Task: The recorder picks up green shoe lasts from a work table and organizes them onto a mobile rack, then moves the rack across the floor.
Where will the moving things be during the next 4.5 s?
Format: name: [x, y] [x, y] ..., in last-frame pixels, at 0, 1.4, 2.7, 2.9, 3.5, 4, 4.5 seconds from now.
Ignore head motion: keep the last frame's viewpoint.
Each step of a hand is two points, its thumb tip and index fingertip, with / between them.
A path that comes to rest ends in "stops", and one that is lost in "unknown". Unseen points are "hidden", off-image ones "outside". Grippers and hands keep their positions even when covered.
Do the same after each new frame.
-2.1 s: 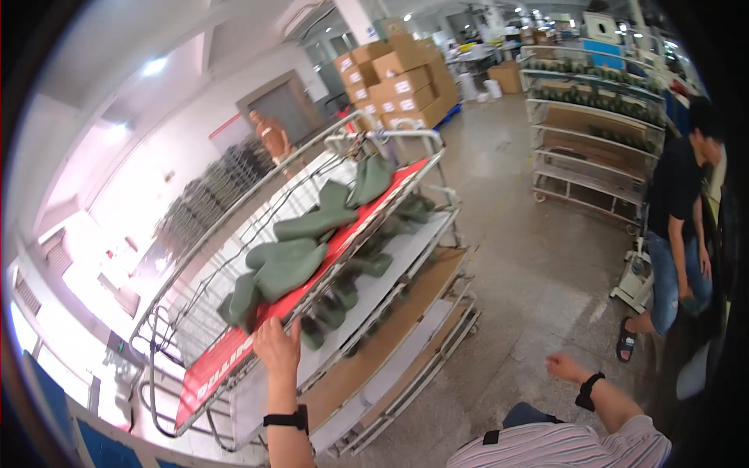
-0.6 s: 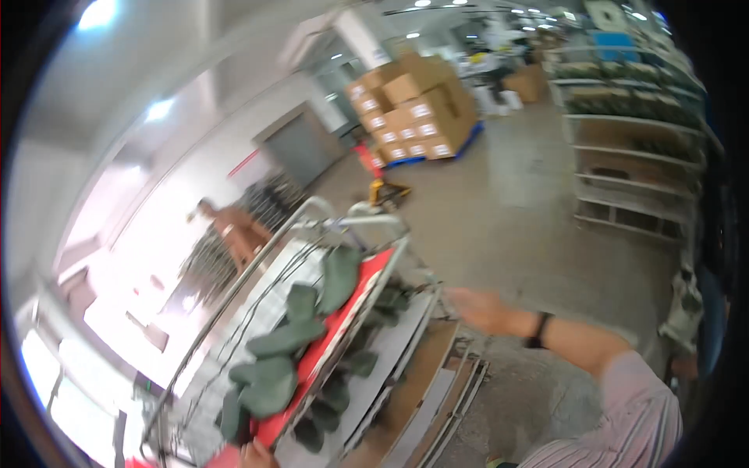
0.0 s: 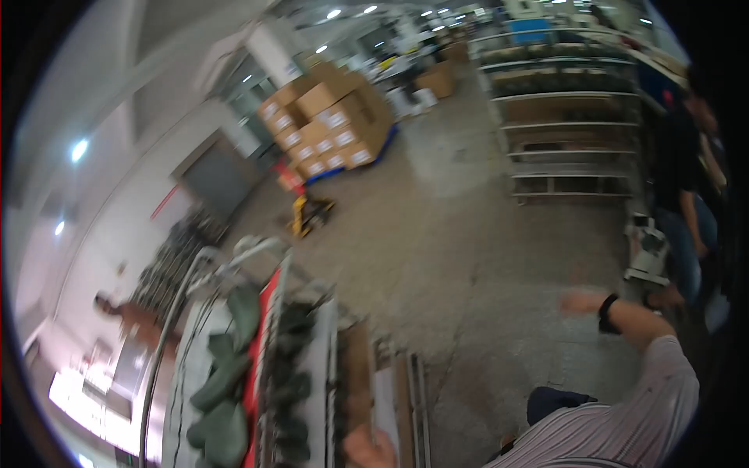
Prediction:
wheeled shoe-last rack with cardboard shelves and colored cords: [564, 117] [564, 117] [555, 97] [564, 98] [579, 114] [567, 117] [567, 115]
left hand: [383, 435]/[373, 429] [422, 235]/[420, 236] [452, 86]/[455, 87] [469, 60]/[471, 59] [501, 48]/[502, 52] [489, 48]/[493, 55] [489, 46]/[492, 53]
right hand: [566, 309]/[567, 305] [535, 186]/[535, 190] [493, 78]/[494, 83] [494, 82]/[496, 87] [503, 86]/[505, 90] [500, 92]/[503, 93] [493, 90]/[496, 91]

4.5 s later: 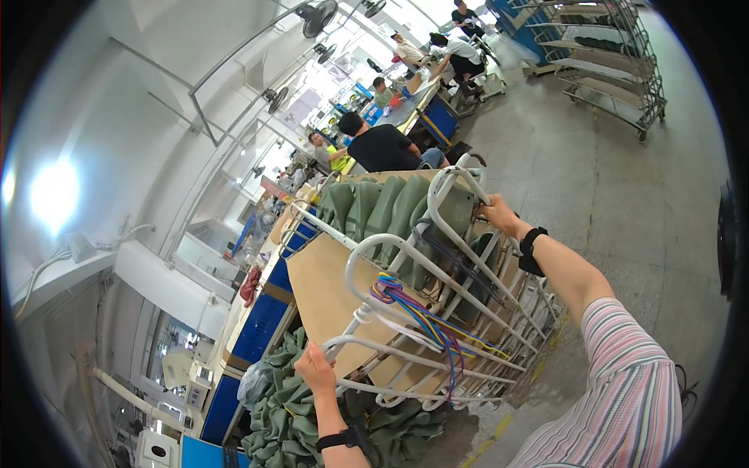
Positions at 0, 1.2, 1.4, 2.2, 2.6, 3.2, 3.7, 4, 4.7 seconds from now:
wheeled shoe-last rack with cardboard shelves and colored cords: [404, 287] [445, 241] [442, 236] [471, 199] [466, 203] [454, 227] [441, 237] [439, 229] [396, 226]
left hand: [309, 343]/[325, 354] [311, 302]/[323, 302] [312, 294]/[316, 293] [338, 230]/[345, 229] [336, 219]/[345, 218] [343, 203]/[352, 200] [357, 186]/[367, 185] [363, 173]/[376, 172] [395, 157]/[414, 165]
right hand: [474, 211]/[471, 211] [538, 236]/[538, 235] [527, 248]/[530, 249] [514, 260]/[523, 269] [495, 268]/[498, 275] [502, 319]/[498, 325] [476, 366]/[472, 369] [455, 377]/[450, 378] [422, 420]/[425, 415]

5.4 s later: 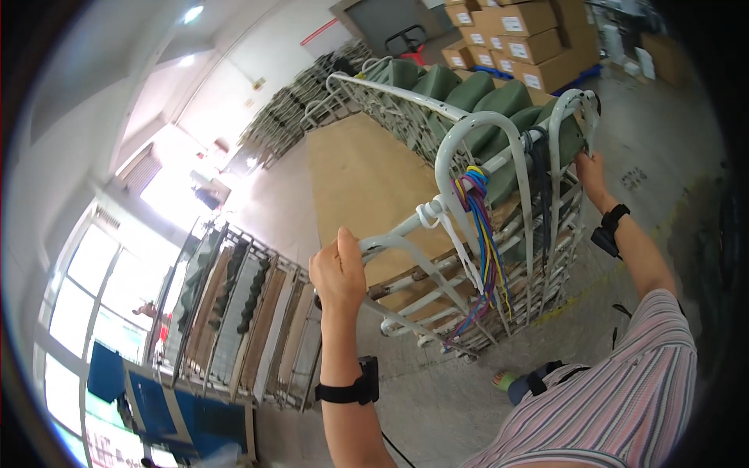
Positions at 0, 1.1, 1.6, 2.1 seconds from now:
wheeled shoe-last rack with cardboard shelves and colored cords: [451, 199] [483, 206] [528, 245] [539, 316]
left hand: [345, 231]/[354, 260] [380, 197]/[371, 198] [381, 192]/[385, 182] [342, 203]/[354, 202]
right hand: [577, 152]/[575, 159] [610, 190]/[606, 196] [631, 238]/[632, 234] [613, 331]/[615, 323]

